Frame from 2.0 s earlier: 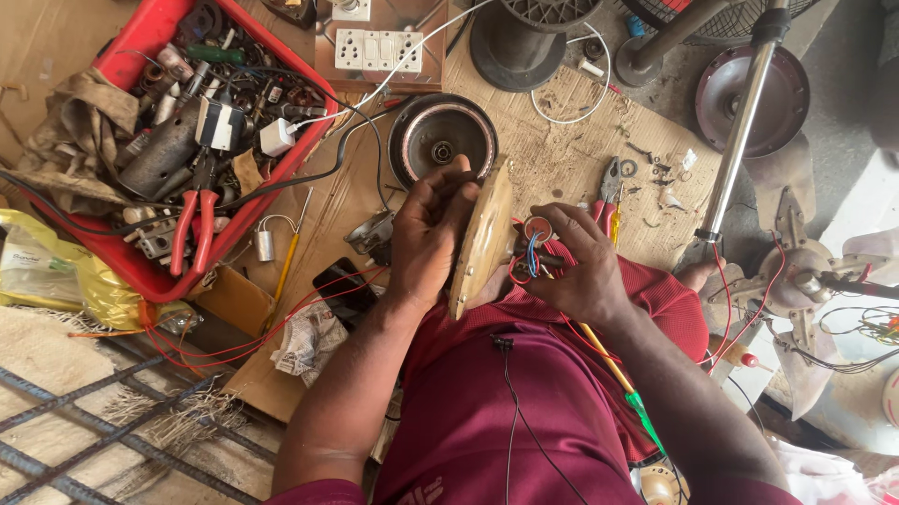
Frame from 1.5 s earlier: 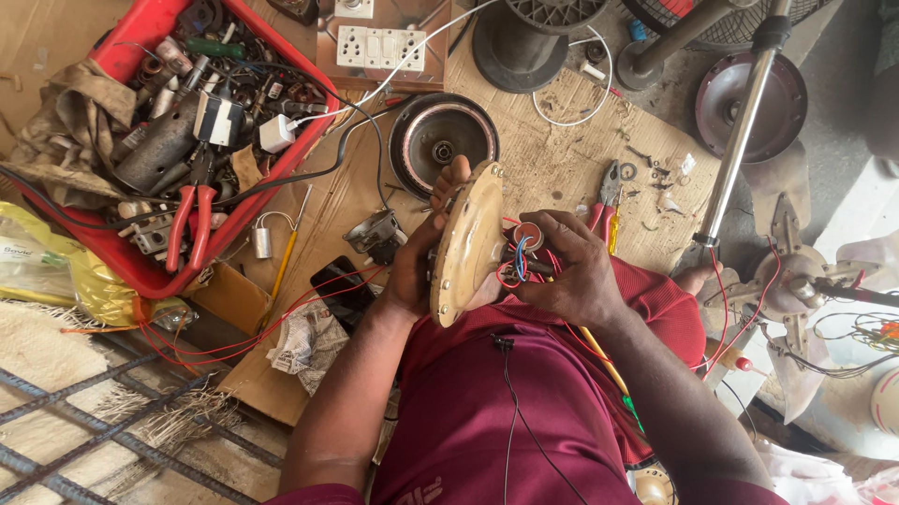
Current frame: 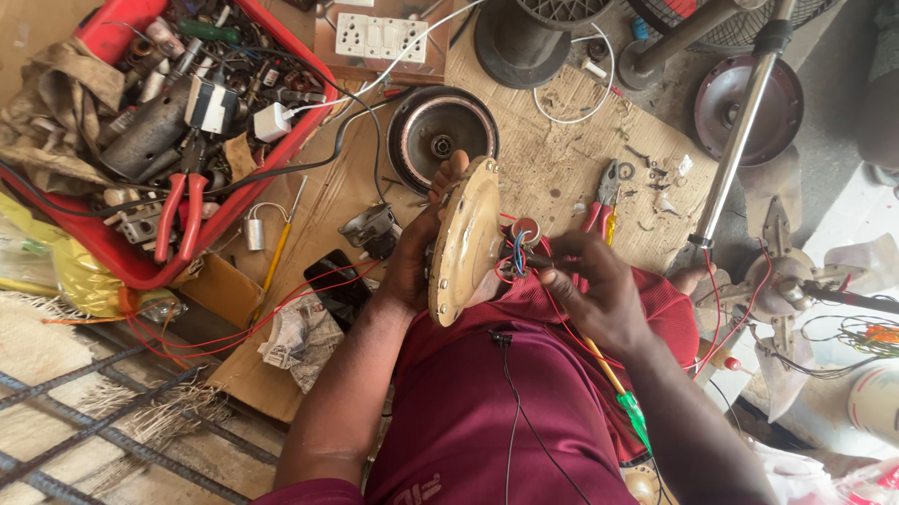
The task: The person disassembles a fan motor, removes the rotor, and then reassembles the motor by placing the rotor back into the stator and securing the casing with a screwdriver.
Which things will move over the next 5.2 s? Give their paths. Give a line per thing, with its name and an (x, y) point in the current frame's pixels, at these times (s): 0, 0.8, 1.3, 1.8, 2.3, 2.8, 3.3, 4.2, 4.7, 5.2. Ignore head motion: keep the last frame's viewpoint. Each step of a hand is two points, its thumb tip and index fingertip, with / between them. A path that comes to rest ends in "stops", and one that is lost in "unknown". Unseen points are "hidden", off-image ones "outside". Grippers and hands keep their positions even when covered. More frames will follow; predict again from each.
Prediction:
beige ceiling fan motor with stator, shaft and capacitor: (468, 241) (473, 240) (473, 239) (461, 268) (467, 228) (469, 204) (465, 210) (498, 248) stops
left hand: (437, 206)/(481, 193) (443, 211)/(483, 197) (446, 203)/(478, 179) (446, 247)/(449, 203) (463, 179)/(456, 155) (460, 191)/(452, 163) (463, 199)/(452, 167) (493, 245)/(471, 170) (491, 241)/(484, 205) (491, 241)/(487, 204)
right hand: (538, 274)/(547, 243) (542, 261)/(547, 273) (545, 258)/(544, 272) (466, 317)/(497, 231) (475, 249)/(476, 217) (490, 227)/(496, 193) (501, 245)/(497, 192) (507, 246)/(508, 191) (501, 248)/(499, 195) (499, 250)/(501, 197)

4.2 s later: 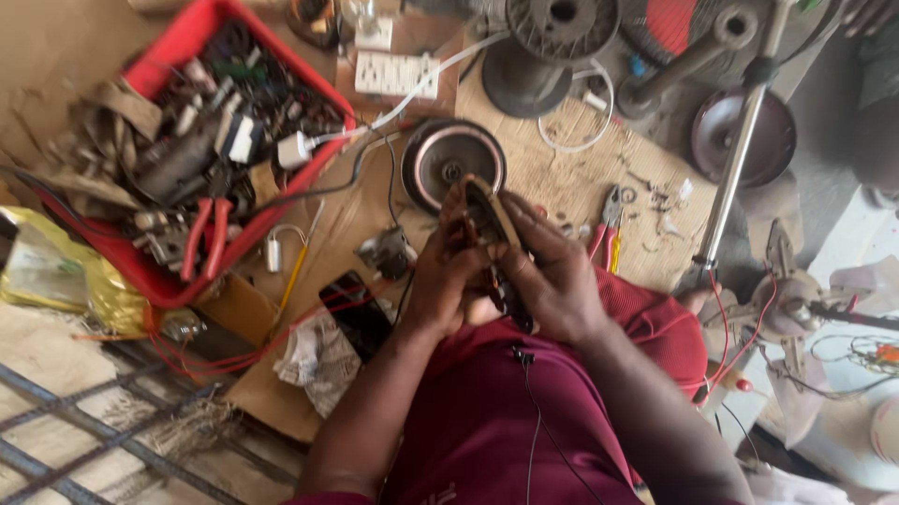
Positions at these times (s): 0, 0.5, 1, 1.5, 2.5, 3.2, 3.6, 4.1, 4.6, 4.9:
beige ceiling fan motor with stator, shaft and capacitor: (497, 252) (498, 254) (497, 252) (498, 253) (503, 264) (488, 261) (486, 259) (483, 257) (489, 261) (479, 231)
left hand: (493, 248)/(471, 181) (490, 246)/(484, 215) (491, 247)/(487, 214) (488, 247)/(485, 216) (482, 206)/(458, 178) (491, 206)/(444, 168) (482, 209)/(447, 166) (472, 206)/(456, 165) (525, 215)/(456, 152) (500, 187)/(498, 150)
right hand: (506, 250)/(506, 199) (501, 250)/(498, 202) (498, 253)/(499, 204) (494, 257)/(495, 204) (488, 266)/(492, 212) (563, 229)/(550, 226) (556, 232)/(548, 227) (548, 236)/(546, 223) (548, 229)/(546, 248) (551, 234)/(540, 259)

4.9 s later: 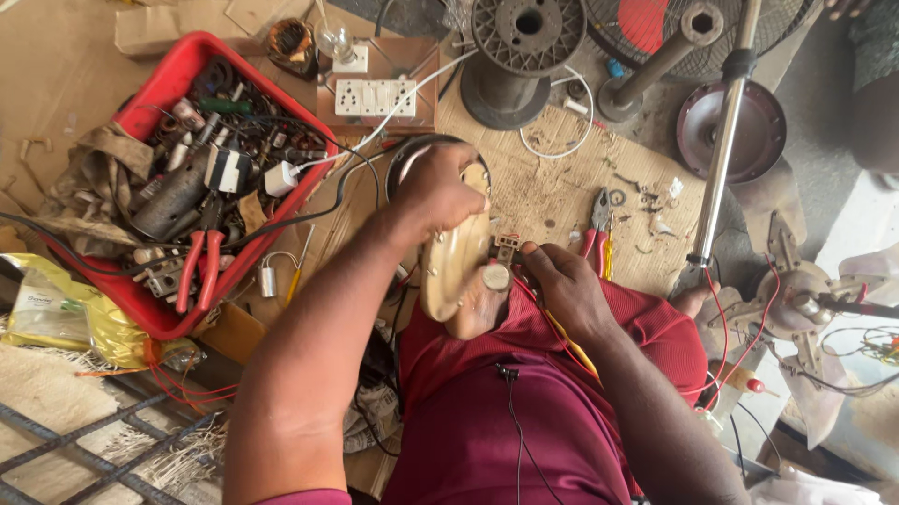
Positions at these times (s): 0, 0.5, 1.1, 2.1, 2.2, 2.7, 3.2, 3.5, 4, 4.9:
left hand: (476, 201)/(473, 164) (483, 246)/(476, 199) (479, 249)/(474, 203) (490, 251)/(470, 189) (493, 252)/(470, 187) (490, 252)/(473, 190) (495, 254)/(472, 189) (499, 240)/(470, 186) (495, 241)/(465, 183) (482, 244)/(463, 191)
right hand: (526, 245)/(520, 270) (512, 282)/(500, 311) (504, 288)/(502, 318) (526, 284)/(502, 313) (525, 284)/(503, 312) (522, 285)/(506, 310) (517, 285)/(509, 308) (516, 287)/(507, 311) (514, 287)/(505, 312) (509, 294)/(505, 318)

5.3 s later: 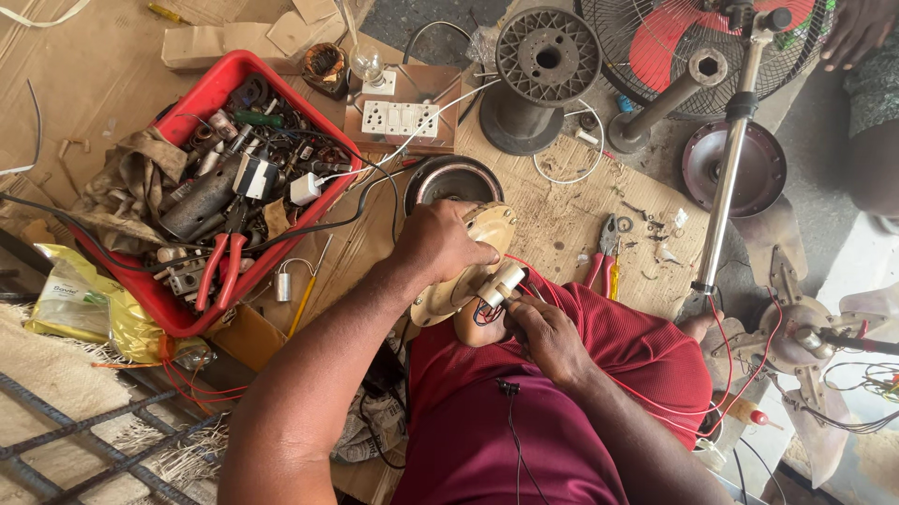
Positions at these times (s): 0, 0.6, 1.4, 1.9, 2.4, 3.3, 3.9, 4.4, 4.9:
left hand: (495, 257)/(485, 210) (495, 257)/(483, 207) (495, 257)/(485, 210) (495, 254)/(488, 214) (495, 254)/(486, 213) (494, 255)/(484, 213) (503, 259)/(489, 227) (523, 261)/(494, 224) (521, 265)/(501, 221)
right hand: (518, 304)/(508, 324) (518, 303)/(506, 322) (518, 302)/(508, 323) (518, 300)/(508, 321) (519, 300)/(507, 322) (519, 300)/(508, 322) (528, 314)/(515, 326) (533, 323)/(522, 337) (528, 324)/(518, 336)

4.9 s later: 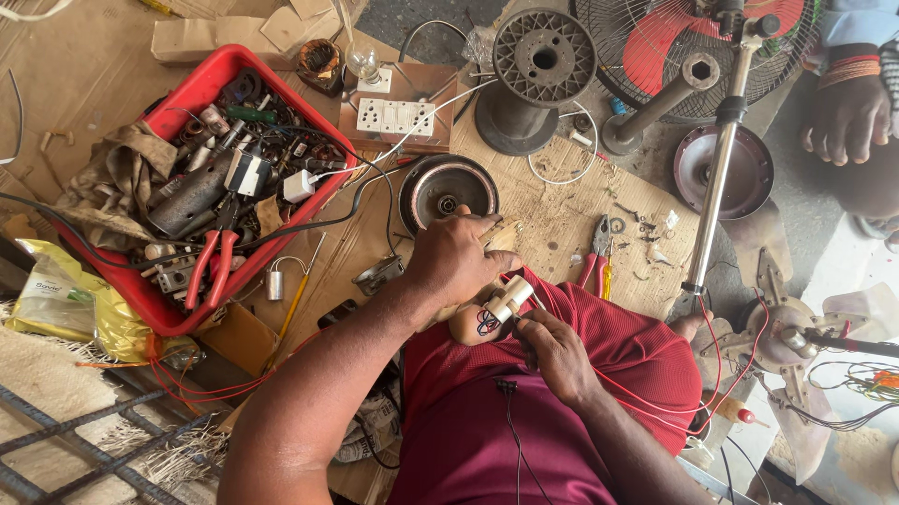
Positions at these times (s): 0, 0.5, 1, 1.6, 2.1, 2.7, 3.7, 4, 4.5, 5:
left hand: (521, 264)/(500, 221) (519, 265)/(496, 218) (506, 262)/(490, 217) (505, 262)/(487, 214) (504, 261)/(490, 215) (502, 264)/(484, 219) (500, 262)/(492, 219) (498, 260)/(488, 222) (496, 260)/(486, 219) (499, 262)/(483, 214)
right hand: (527, 323)/(516, 335) (523, 316)/(514, 330) (509, 311)/(497, 291) (499, 306)/(493, 292) (510, 315)/(503, 288) (513, 316)/(500, 298) stops

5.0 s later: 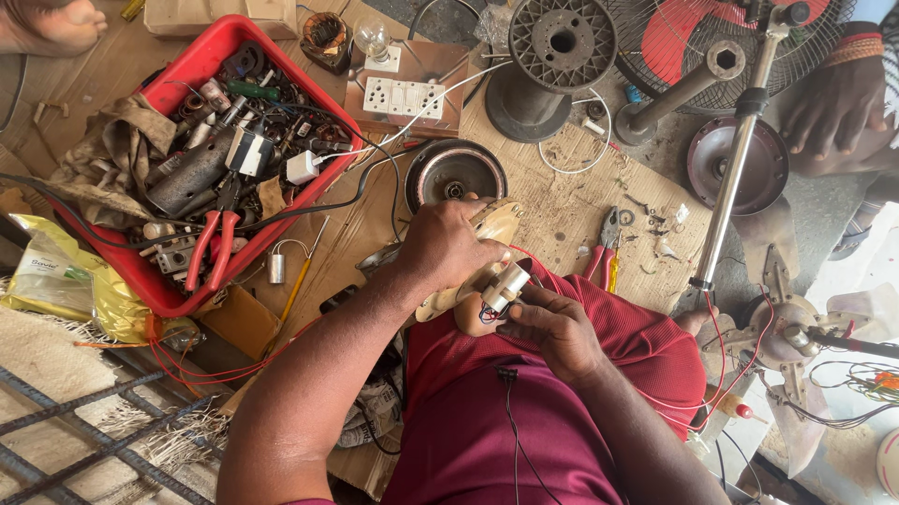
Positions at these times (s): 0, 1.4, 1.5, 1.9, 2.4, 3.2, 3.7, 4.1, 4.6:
right hand: (518, 307)/(502, 287) (525, 308)/(516, 295) (528, 305)/(520, 305) (531, 305)/(517, 318) (521, 302)/(512, 319) stops

